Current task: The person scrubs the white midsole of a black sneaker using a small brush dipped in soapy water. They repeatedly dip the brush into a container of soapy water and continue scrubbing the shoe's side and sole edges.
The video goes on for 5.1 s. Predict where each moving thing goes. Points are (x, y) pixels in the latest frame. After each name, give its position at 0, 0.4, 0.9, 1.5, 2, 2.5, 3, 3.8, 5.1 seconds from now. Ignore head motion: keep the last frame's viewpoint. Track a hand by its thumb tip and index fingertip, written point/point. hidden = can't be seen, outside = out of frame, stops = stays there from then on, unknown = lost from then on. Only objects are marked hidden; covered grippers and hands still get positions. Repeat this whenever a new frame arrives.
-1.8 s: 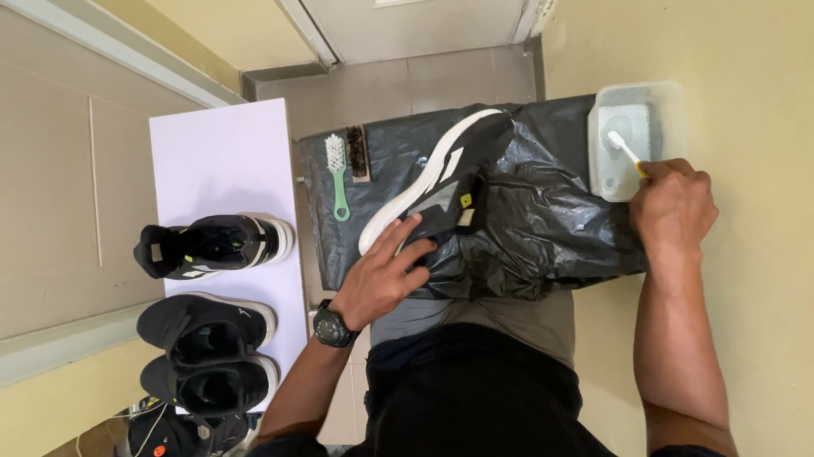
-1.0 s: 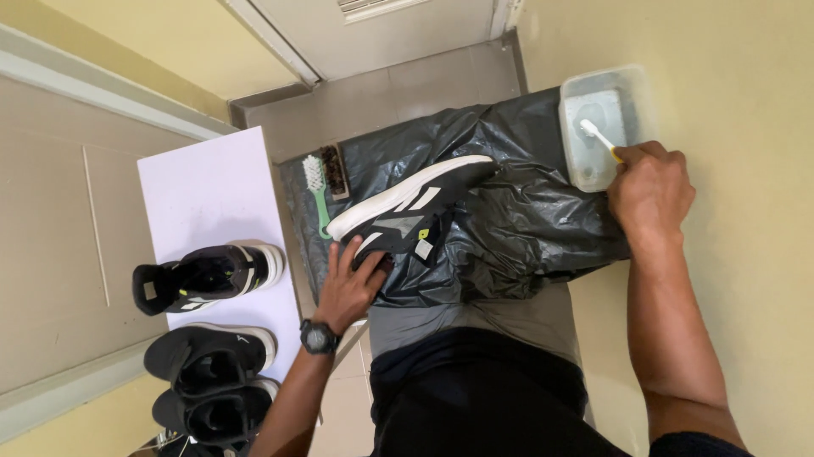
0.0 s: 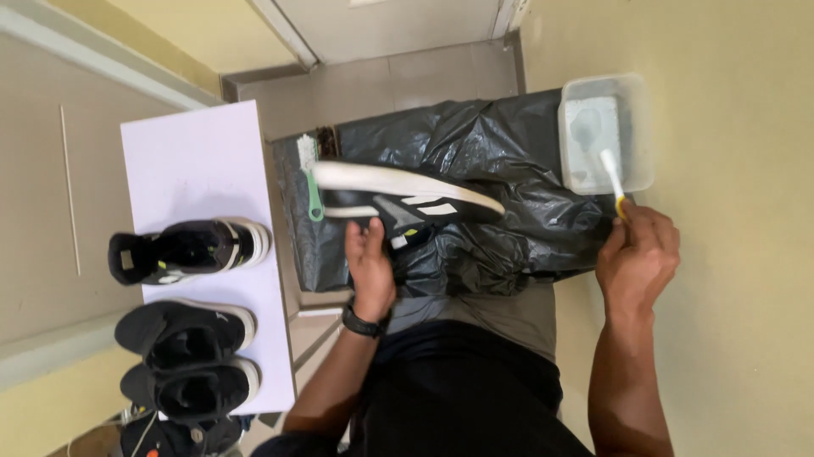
black sneaker with white sole and stripes: (407, 203) (433, 208) (427, 199) (424, 185) (421, 183) (417, 192) (425, 193) stops
white and yellow toothbrush: (617, 189) (602, 205) (480, 257) (482, 233) (456, 219) (471, 194) (488, 159) (475, 178) (415, 273)
left hand: (373, 220)/(373, 226) (413, 174)/(414, 158) (408, 216)/(391, 171) (413, 259)/(381, 224) (408, 260)/(379, 225) (403, 265)/(376, 230) (403, 267)/(381, 234) stops
right hand: (627, 224)/(624, 203) (613, 226)/(614, 208) (491, 273)/(487, 262) (491, 245)/(486, 237) (469, 231)/(463, 226) (484, 207)/(476, 205) (501, 178)/(493, 169) (493, 196)/(483, 191) (437, 288)/(426, 277)

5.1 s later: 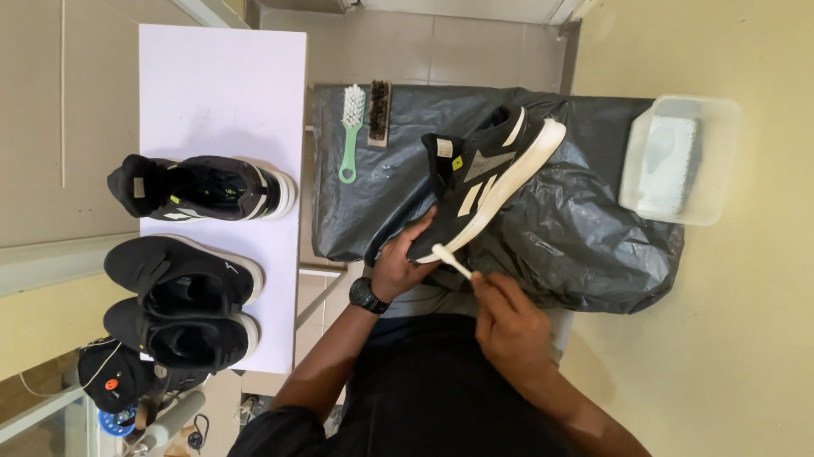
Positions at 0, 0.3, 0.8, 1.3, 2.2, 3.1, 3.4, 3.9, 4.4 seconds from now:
white and yellow toothbrush: (463, 269) (434, 279) (488, 261) (451, 273) (509, 238) (507, 238) (543, 199) (514, 222) (540, 190)
right hand: (483, 289)/(474, 275) (467, 296)/(448, 283) (507, 277)/(498, 268) (475, 285)/(461, 276) (523, 257)/(516, 253) (519, 254)/(513, 261) (552, 213)/(546, 217) (527, 238)/(518, 244) (552, 210)/(545, 208)

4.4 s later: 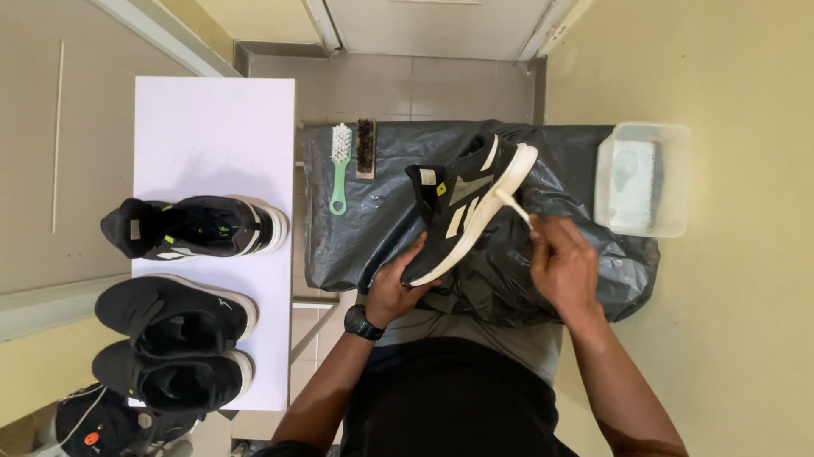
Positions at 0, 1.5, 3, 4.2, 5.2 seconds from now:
white and yellow toothbrush: (521, 212) (473, 255) (638, 181) (648, 234) (481, 244)
right hand: (534, 231)/(527, 229) (487, 268)/(479, 265) (647, 210)/(643, 193) (651, 271)/(651, 249) (503, 267)/(496, 259)

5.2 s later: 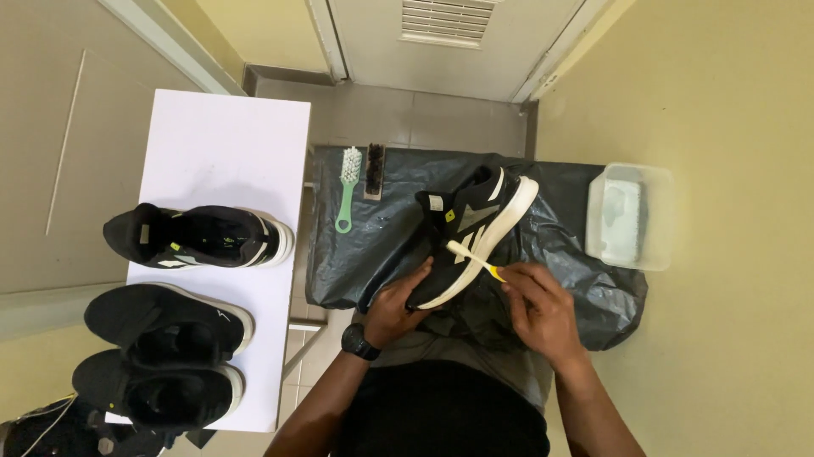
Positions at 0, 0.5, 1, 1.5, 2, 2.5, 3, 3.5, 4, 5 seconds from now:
white and yellow toothbrush: (482, 263) (476, 264) (489, 229) (504, 220) (489, 247) (529, 208) (513, 213) (482, 239) (510, 218) (512, 219)
right hand: (502, 286)/(497, 277) (515, 277)/(501, 283) (527, 253)/(515, 249) (539, 246)/(529, 241) (527, 273)/(510, 266) (553, 239)/(543, 230) (540, 245)/(527, 234) (524, 264)/(507, 261) (545, 252)/(530, 237) (529, 252)/(519, 241)

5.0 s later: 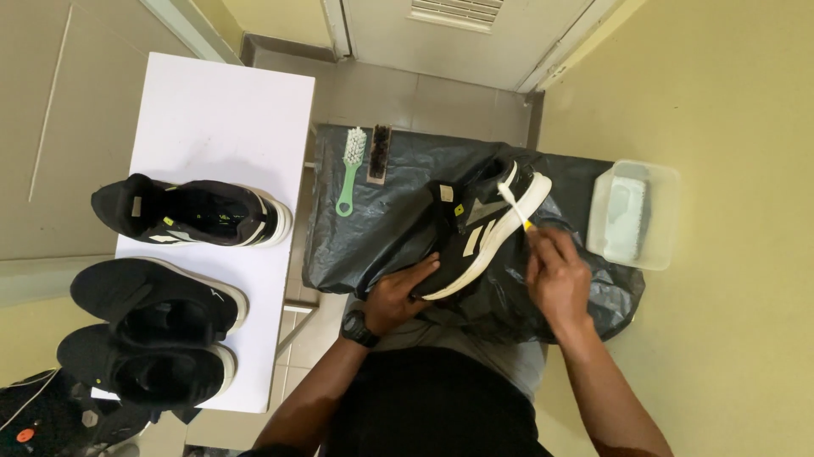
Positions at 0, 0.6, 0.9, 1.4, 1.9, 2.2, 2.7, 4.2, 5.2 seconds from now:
white and yellow toothbrush: (520, 215) (526, 222) (540, 187) (502, 229) (515, 213) (536, 188) (498, 231) (490, 237) (493, 251)
right hand: (536, 249)/(526, 237) (543, 247)/(535, 244) (559, 215)/(550, 210) (525, 258)/(516, 253) (546, 243)/(529, 237) (563, 218)/(550, 206) (527, 255)/(514, 253) (525, 255)/(513, 256) (517, 279)/(506, 274)

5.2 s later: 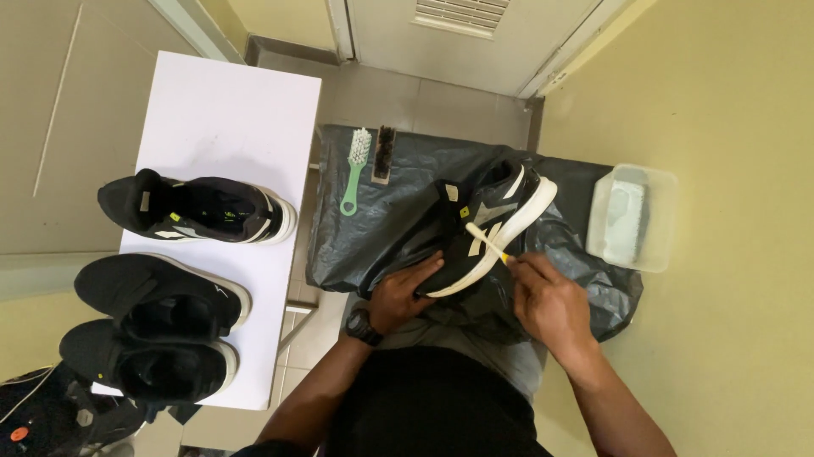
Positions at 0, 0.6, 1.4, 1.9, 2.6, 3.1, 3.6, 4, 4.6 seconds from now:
white and yellow toothbrush: (495, 249) (519, 228) (505, 256) (523, 224) (510, 243) (533, 222) (521, 234) (494, 265) (529, 212)
right hand: (518, 277)/(507, 272) (549, 256)/(533, 249) (533, 274)/(518, 277) (547, 248)/(534, 244) (534, 264)/(524, 268) (553, 248)/(544, 246) (541, 266)/(531, 259) (519, 283)/(508, 285) (560, 241)/(543, 231)

